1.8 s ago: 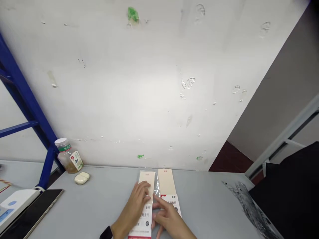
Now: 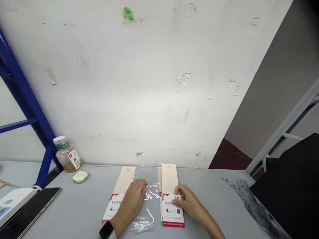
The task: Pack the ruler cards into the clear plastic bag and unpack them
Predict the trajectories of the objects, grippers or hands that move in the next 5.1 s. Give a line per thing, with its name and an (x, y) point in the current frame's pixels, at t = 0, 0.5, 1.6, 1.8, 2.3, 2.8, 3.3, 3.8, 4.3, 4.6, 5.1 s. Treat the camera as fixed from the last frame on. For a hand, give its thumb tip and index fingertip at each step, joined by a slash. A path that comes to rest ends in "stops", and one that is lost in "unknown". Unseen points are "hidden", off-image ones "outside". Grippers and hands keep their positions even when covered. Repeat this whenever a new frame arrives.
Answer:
red-trimmed ruler card: (171, 195) (167, 198) (157, 199) (151, 199) (148, 198) (147, 198) (119, 195) (114, 196) stops
red-trimmed ruler card: hidden (172, 196) (172, 196) (172, 196) (172, 196) (172, 196) (171, 200) (171, 203) (170, 199) (163, 204) (155, 203)
clear plastic bag: (146, 201) (145, 200) (143, 201) (144, 200) (145, 198) (147, 199) (118, 197) (114, 198) stops
left hand: (147, 187)/(149, 189) (146, 187)/(149, 187) (149, 191)/(151, 193) (150, 192)/(152, 193) (152, 194)/(155, 195) (144, 183)/(145, 184) (115, 180)/(121, 178) (138, 189)/(144, 185) (143, 188)/(145, 191) (147, 191)/(149, 194) (150, 196)/(151, 201)
right hand: (175, 201)/(178, 198) (169, 195)/(172, 180) (162, 197)/(161, 187) (157, 201)/(157, 190) (153, 202)/(153, 191) (154, 200)/(155, 188) (172, 195)/(172, 190) (179, 224)/(176, 209) (171, 194)/(173, 185) (166, 198)/(168, 188) (160, 200)/(161, 188)

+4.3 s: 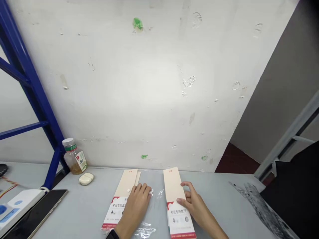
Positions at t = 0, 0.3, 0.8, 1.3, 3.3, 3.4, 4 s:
red-trimmed ruler card: (177, 202) (170, 208) (162, 206) (155, 206) (120, 198) stops
teal-trimmed ruler card: (178, 193) (178, 193) (178, 193) (178, 193) (181, 208) (179, 209) (167, 207)
clear plastic bag: (151, 204) (150, 204) (149, 205) (152, 207) (119, 200) stops
left hand: (149, 191)/(151, 194) (154, 194)/(155, 198) (156, 199)/(157, 204) (159, 199)/(161, 205) (151, 195)/(155, 197) (153, 194)/(157, 198) (158, 200)/(161, 206)
right hand: (178, 198)/(179, 189) (173, 202)/(174, 192) (167, 203)/(167, 191) (160, 206)/(162, 196) (178, 210)/(177, 188) (176, 212)/(175, 186) (169, 202)/(168, 194)

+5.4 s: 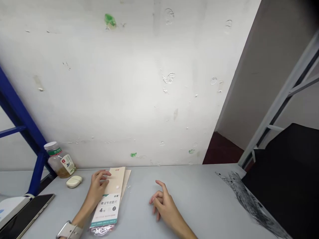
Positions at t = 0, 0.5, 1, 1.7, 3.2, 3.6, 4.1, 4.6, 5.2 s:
teal-trimmed ruler card: (110, 197) (120, 196) (141, 192) (145, 189) (145, 193) stops
clear plastic bag: (110, 200) (120, 198) (142, 192) (146, 190) (146, 194) stops
left hand: (110, 175)/(109, 176) (125, 180)/(126, 180) (140, 182)/(141, 180) (145, 191)/(146, 178) (137, 199)/(142, 176) stops
right hand: (153, 198)/(155, 181) (144, 199)/(144, 186) (151, 183)/(153, 172) (156, 181)/(155, 169) (155, 197)/(154, 175) (155, 196)/(154, 175) (155, 195)/(155, 173) stops

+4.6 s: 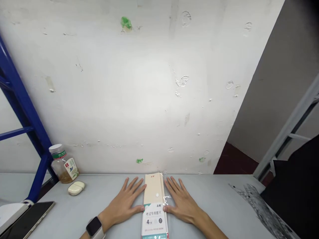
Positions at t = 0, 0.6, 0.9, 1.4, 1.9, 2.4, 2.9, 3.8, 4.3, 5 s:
teal-trimmed ruler card: (154, 205) (154, 205) (154, 205) (154, 205) (154, 205) (153, 206) (151, 204) (183, 205) stops
clear plastic bag: (155, 206) (155, 206) (155, 206) (155, 206) (155, 206) (154, 208) (152, 207) (133, 210) (123, 211) (124, 215)

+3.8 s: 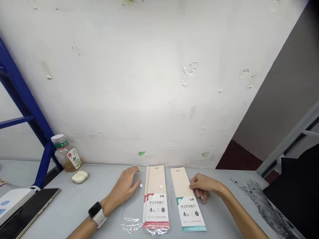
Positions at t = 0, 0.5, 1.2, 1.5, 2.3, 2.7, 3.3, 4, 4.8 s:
red-trimmed ruler card: (157, 197) (157, 197) (154, 195) (152, 190) (175, 191) (184, 195) (187, 200) stops
teal-trimmed ruler card: (186, 199) (191, 229) stops
clear plastic bag: (157, 199) (157, 199) (154, 197) (151, 192) (129, 200) (127, 200) stops
clear plastic bag: (135, 200) (124, 200) (125, 203) (125, 203) hidden hidden hidden hidden hidden
left hand: (139, 179)/(140, 174) (136, 184)/(140, 179) (144, 190)/(148, 181) (145, 175)/(145, 177) (134, 179)/(138, 170) (126, 181)/(131, 175) (146, 198)/(150, 185) (146, 179)/(145, 177) (149, 182)/(148, 181)
right hand: (189, 189)/(196, 192) (169, 186)/(172, 191) (163, 191)/(165, 193) (160, 185)/(163, 190) (176, 180)/(184, 186) (184, 188)/(192, 191) (167, 189)/(169, 194) (160, 185)/(166, 190) (161, 188)/(167, 192)

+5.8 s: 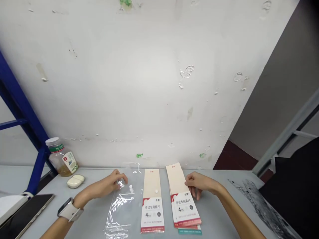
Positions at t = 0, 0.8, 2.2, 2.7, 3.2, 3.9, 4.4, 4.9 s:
red-trimmed ruler card: (153, 200) (153, 200) (157, 190) (178, 188) (188, 201) (180, 199) (170, 198) (170, 196)
clear plastic bag: (153, 202) (153, 202) (149, 193) (130, 200) (124, 203) (131, 202) (142, 201) (143, 201)
left hand: (122, 187)/(125, 185) (139, 200)/(144, 193) (144, 185)/(141, 184) (125, 179)/(130, 175) (119, 185)/(118, 180) (131, 180)/(128, 185) (136, 179)/(135, 183) (136, 175)/(134, 176)
right hand: (182, 184)/(190, 189) (164, 191)/(165, 190) (163, 188)/(168, 193) (183, 183)/(186, 188) (193, 198)/(199, 204) (183, 178)/(185, 178) (177, 180)/(175, 181) (180, 238)/(165, 188)

